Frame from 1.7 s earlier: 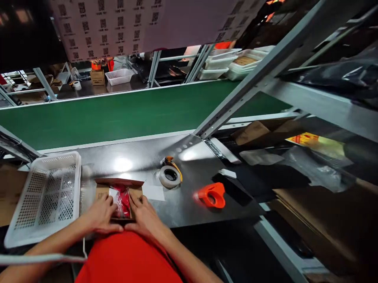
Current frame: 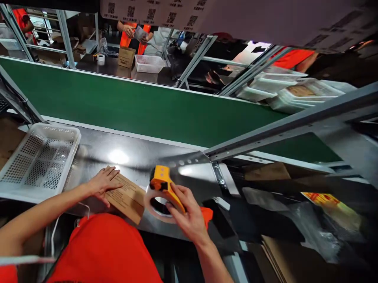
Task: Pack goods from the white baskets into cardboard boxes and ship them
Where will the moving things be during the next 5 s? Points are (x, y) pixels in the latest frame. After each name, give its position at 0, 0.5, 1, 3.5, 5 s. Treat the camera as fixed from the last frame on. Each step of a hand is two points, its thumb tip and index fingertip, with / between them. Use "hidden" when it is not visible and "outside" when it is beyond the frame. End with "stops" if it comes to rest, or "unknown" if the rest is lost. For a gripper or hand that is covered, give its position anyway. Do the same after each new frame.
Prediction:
small brown cardboard box: (125, 197) (118, 194) (117, 195) (119, 188) (105, 177)
yellow tape dispenser with clear tape: (162, 195) (134, 198) (136, 198) hidden (174, 193)
left hand: (108, 209)/(123, 185) (108, 178)/(115, 183) (111, 174)/(111, 181) (112, 169)/(109, 156) (111, 195)/(110, 190)
right hand: (168, 201)/(166, 182) (149, 210)/(134, 197) (147, 217)/(134, 197) unknown

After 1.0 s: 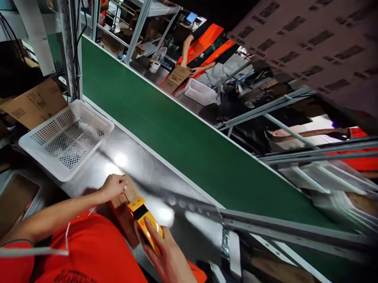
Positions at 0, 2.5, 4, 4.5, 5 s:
small brown cardboard box: (126, 206) (126, 197) (123, 182) stops
yellow tape dispenser with clear tape: (145, 220) hidden (194, 243) (194, 243) hidden
white shipping label: hidden hidden (121, 233) (114, 229) (109, 216)
left hand: (126, 181)/(124, 187) (130, 176)/(130, 162) (127, 206)/(124, 198) (121, 199)/(117, 197) (123, 198)/(111, 198)

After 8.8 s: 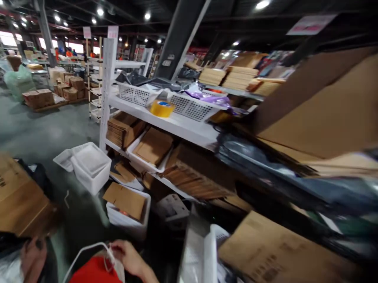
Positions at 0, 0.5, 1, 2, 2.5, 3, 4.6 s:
printed brown cardboard box: (278, 253) (278, 253) outside hidden outside hidden outside
right hand: (115, 252)/(114, 252) outside outside unknown

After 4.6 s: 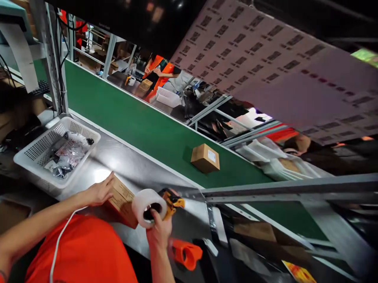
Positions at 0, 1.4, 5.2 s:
yellow tape dispenser with clear tape: (155, 207) (136, 206) hidden
printed brown cardboard box: (121, 200) (110, 196) (110, 196)
right hand: (153, 207)/(160, 201) (140, 216)/(134, 200) unknown

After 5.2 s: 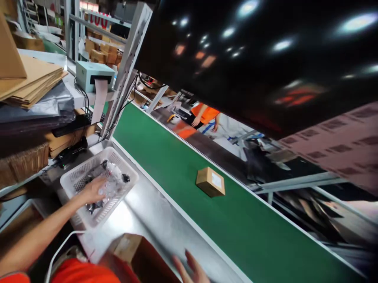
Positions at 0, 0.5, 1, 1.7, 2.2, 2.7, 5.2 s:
printed brown cardboard box: (139, 258) (139, 258) (139, 258) (141, 267) (134, 256) stops
clear bags of black and white goods: hidden hidden hidden (107, 188) (105, 190) (104, 191) (155, 272)
left hand: (104, 198)/(109, 184) (98, 184)/(100, 179) unknown

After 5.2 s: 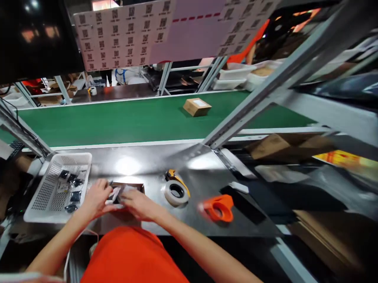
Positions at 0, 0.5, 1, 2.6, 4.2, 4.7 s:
printed brown cardboard box: (125, 200) (125, 200) (126, 206) (124, 194) (124, 194) (125, 191)
clear bags of black and white goods: (117, 194) (125, 201) (113, 197) (113, 197) hidden hidden
small bags of black goods: (73, 189) (73, 189) (73, 189) (126, 178) (123, 193) (120, 191)
left hand: (113, 204)/(111, 195) (124, 206)/(125, 205) (85, 188)/(89, 181) (66, 177)/(66, 175) (123, 199)/(124, 199) (110, 186)/(110, 186)
right hand: (126, 203)/(118, 193) (125, 196)/(128, 197) (116, 194)/(113, 192) (126, 180)/(121, 178) unknown

